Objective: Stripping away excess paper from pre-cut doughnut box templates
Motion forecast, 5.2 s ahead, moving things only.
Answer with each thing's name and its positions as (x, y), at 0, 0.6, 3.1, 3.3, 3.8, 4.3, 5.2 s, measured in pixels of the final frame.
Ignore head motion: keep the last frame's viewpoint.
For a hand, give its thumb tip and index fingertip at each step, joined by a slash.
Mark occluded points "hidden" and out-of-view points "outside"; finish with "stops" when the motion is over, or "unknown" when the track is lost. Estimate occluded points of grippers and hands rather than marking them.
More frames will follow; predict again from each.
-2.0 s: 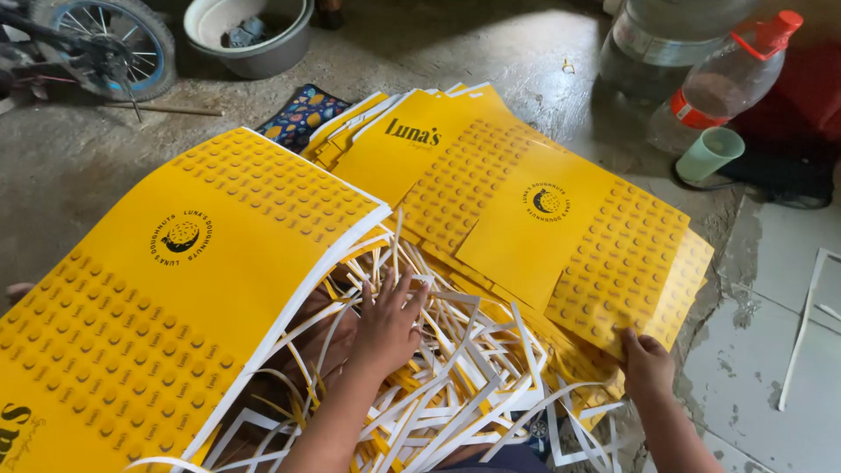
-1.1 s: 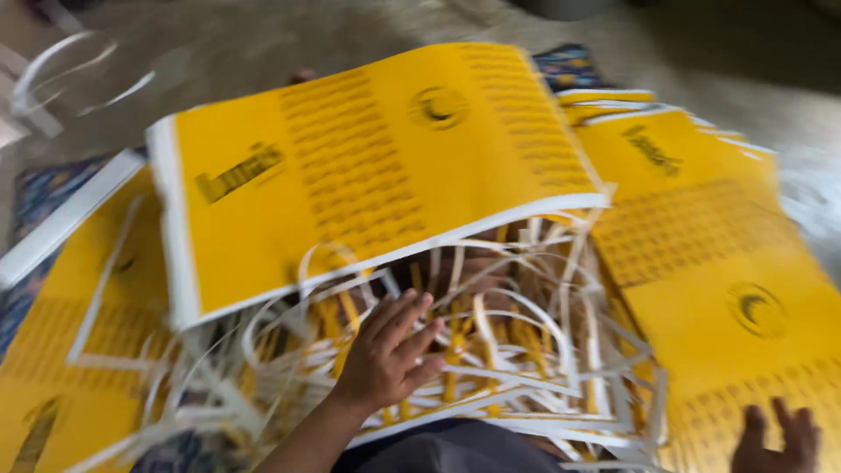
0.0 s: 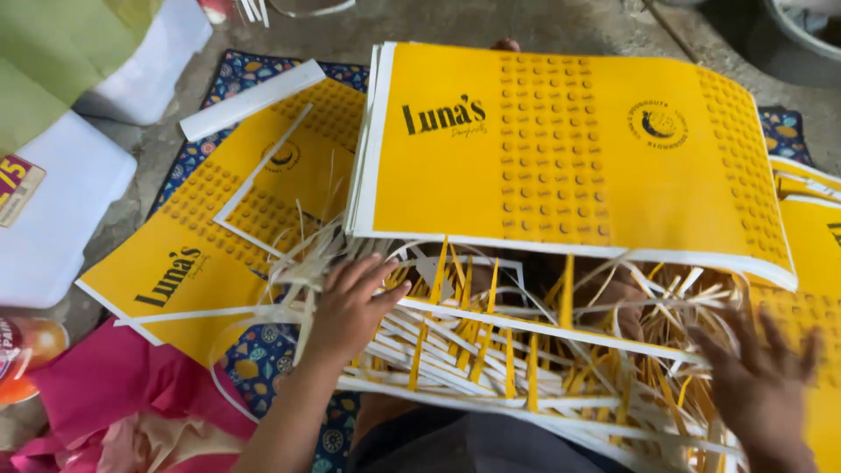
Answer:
yellow doughnut box template: (585, 151) (585, 151) (598, 177) (596, 171) (597, 159) (599, 161) (599, 166)
white paper border strip: (565, 248) (565, 248) (416, 307) (415, 297) (411, 260) (412, 274) (406, 284)
left hand: (388, 296)/(411, 285) (469, 325)/(485, 276) (380, 208)/(377, 185) (370, 145)/(358, 126) (367, 113)/(364, 101) (362, 115)/(369, 124) (363, 146)/(352, 140)
right hand: (729, 363)/(691, 328) (632, 271)/(646, 248) (608, 227)/(606, 213) (524, 177)/(522, 153) (477, 181)/(474, 144) (474, 183)/(470, 145) (470, 178)/(469, 142)

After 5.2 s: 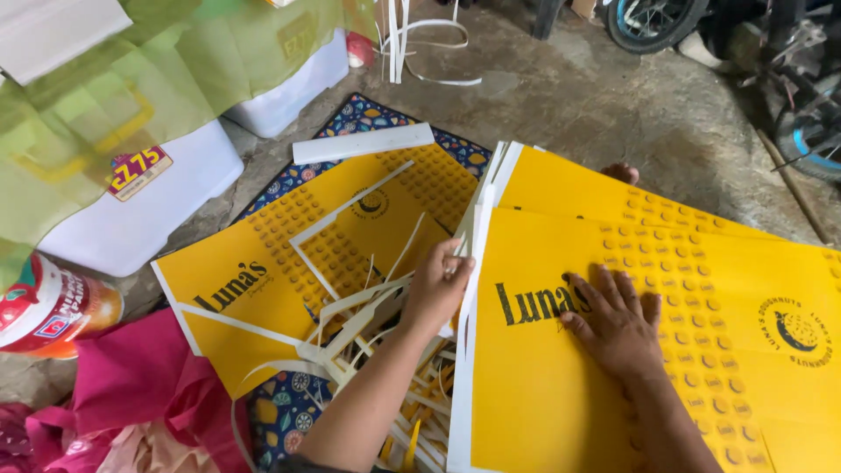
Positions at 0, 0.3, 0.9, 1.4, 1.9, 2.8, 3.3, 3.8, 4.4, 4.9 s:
yellow doughnut box template: (710, 348) (707, 360) (713, 368) (718, 373) (725, 378) (731, 381) (742, 385) (756, 373) (744, 363) (761, 370)
white paper border strip: (461, 401) (460, 422) (463, 420) (458, 427) (456, 427) (454, 443) (454, 443) (475, 408) (482, 413) (478, 432)
left hand: (472, 256)/(458, 240) (473, 309)/(460, 287) (460, 315)/(451, 282) (468, 369)/(455, 363) (448, 366)/(453, 385) (465, 454)/(444, 398) (462, 450)/(452, 420) (483, 416)/(467, 388) (489, 414)/(479, 388) (482, 434)/(471, 405)
right hand: (565, 315)/(573, 275) (563, 314)/(576, 275) (565, 312)/(578, 276) (569, 311)/(581, 275) (567, 308)/(581, 275) (570, 310)/(585, 277) (571, 307)/(585, 276) (543, 322)/(561, 289) (541, 317)/(562, 284) (544, 314)/(567, 278)

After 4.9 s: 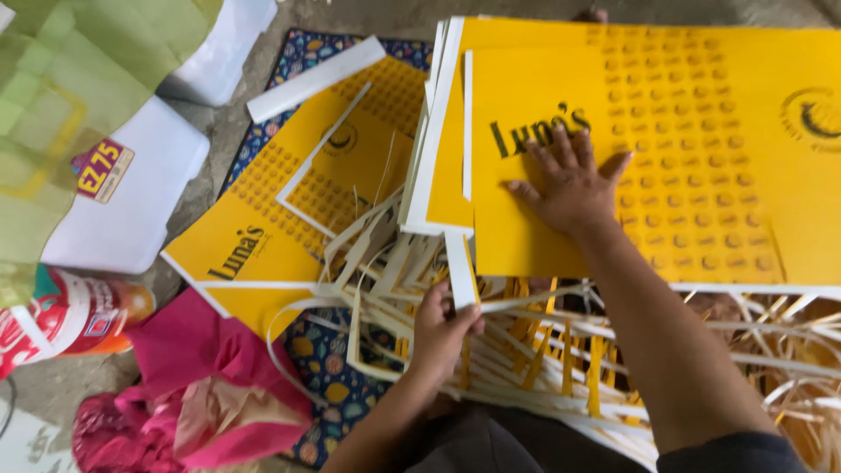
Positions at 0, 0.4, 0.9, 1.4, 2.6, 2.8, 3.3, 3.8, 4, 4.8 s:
yellow doughnut box template: (729, 160) (734, 161) (702, 201) (707, 208) (653, 247) (656, 241) (657, 238) (606, 248) (578, 246) (572, 235)
white paper border strip: (473, 306) (481, 311) (572, 323) (621, 323) (658, 386) (659, 385) (668, 397) (703, 435) (687, 443) (673, 464)
left hand: (475, 306)/(463, 286) (472, 313)/(452, 282) (422, 323)/(390, 277) (597, 190)/(600, 161) (701, 201)/(679, 152) (701, 203)/(675, 154) (702, 204)/(674, 155) (656, 217)/(641, 162) (619, 202)/(611, 164) (759, 233)/(735, 174)
right hand: (506, 178)/(529, 139) (509, 181)/(530, 140) (598, 361)/(559, 355) (589, 314)/(573, 328) (652, 381)/(634, 393) (642, 373)/(624, 388) (637, 383)/(619, 401) (732, 430)/(690, 442) (720, 442)/(681, 449) (683, 454)/outside

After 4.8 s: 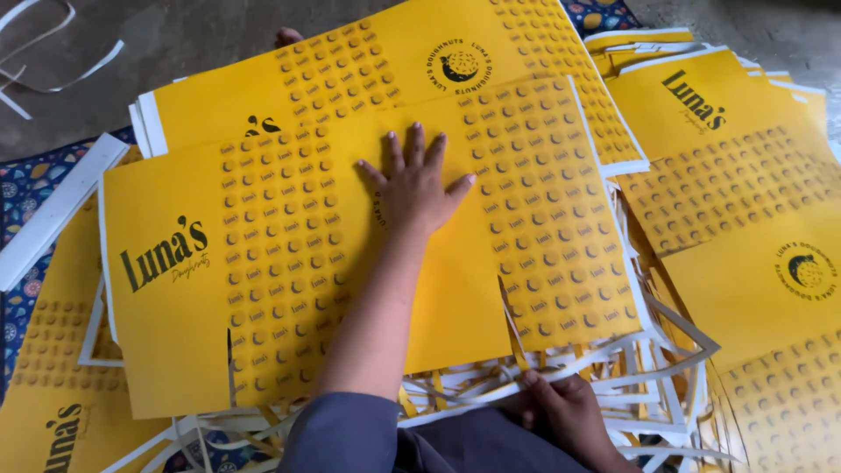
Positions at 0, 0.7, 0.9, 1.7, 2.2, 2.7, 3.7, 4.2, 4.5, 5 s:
yellow doughnut box template: (348, 250) (303, 248) (302, 250) (300, 243) (300, 236) (304, 247) (296, 230) stops
white paper border strip: (526, 382) (503, 398) (510, 400) (513, 402) (518, 415) (547, 433) (524, 340) (527, 340) (540, 318) (549, 300)
left hand: (472, 173)/(440, 132) (418, 197)/(401, 148) (420, 175)/(381, 137) (424, 177)/(381, 139) (425, 178)/(385, 137) (428, 195)/(393, 150) (432, 210)/(405, 157) (434, 212)/(410, 159) stops
right hand: (527, 370)/(521, 407) (586, 379)/(566, 367) (560, 373)/(543, 369) (538, 371)/(535, 391) (543, 384)/(540, 401) (559, 321)/(536, 320) (529, 315)/(528, 337) (575, 266)/(537, 277) (544, 248)/(545, 277) (573, 243)/(569, 262)

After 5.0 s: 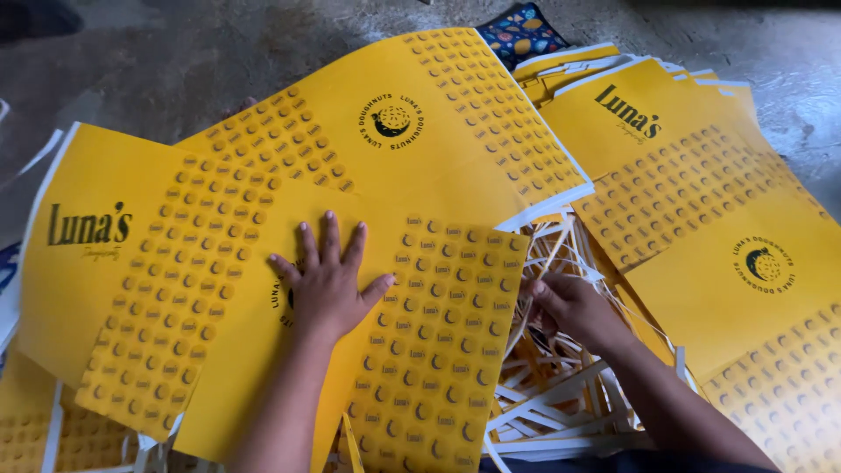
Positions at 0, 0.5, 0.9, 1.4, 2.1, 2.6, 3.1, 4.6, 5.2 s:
yellow doughnut box template: (250, 313) (269, 314) (265, 321) (258, 330) (698, 220) (738, 259) (706, 253) hidden hidden
yellow doughnut box template: (352, 158) (352, 158) (352, 158) (352, 158) (352, 158) (352, 158) (352, 158) (322, 188) (312, 217)
left hand: (385, 275)/(358, 228) (366, 212)/(321, 184) (480, 415)/(450, 340) (400, 401)/(415, 362) (576, 395)/(613, 365) (569, 387)/(599, 351) (443, 344)/(435, 300) (217, 384)/(230, 361) (220, 450)/(233, 440)
right hand: (528, 284)/(530, 300) (536, 345)/(543, 312) (526, 362)/(521, 327) (509, 345)/(505, 310) (818, 434)/outside (810, 454)/outside (709, 374)/(742, 368) (410, 283)/(368, 270) (419, 302)/(402, 305)

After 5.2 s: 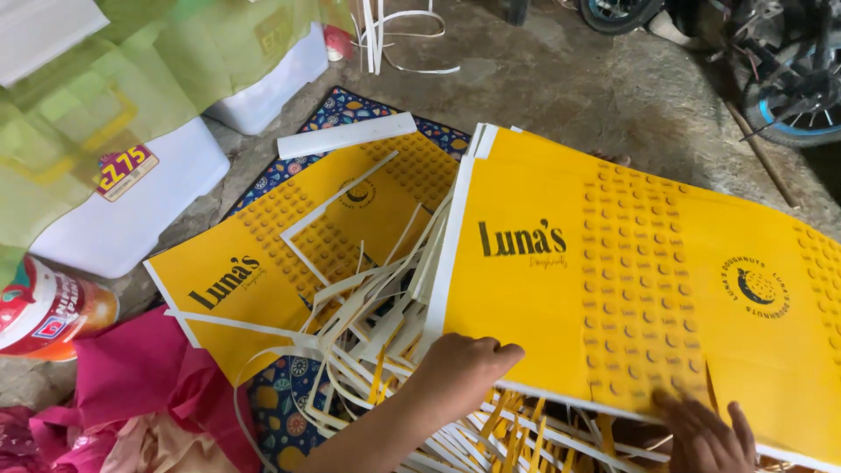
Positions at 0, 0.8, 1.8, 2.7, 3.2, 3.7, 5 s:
yellow doughnut box template: (677, 292) (673, 300) (675, 317) (670, 331) (679, 329) (683, 327) (700, 330)
left hand: (473, 363)/(496, 369) (454, 350)/(445, 309) (448, 244)/(444, 238) (466, 310)/(444, 272) (464, 319)/(429, 284) (473, 330)/(451, 296) (478, 357)/(459, 327)
right hand: (690, 428)/(664, 413) (711, 423)/(703, 397) (602, 315)/(608, 277) (595, 313)/(607, 274) (590, 306)/(605, 269) (591, 294)/(607, 263) (596, 283)/(616, 256)

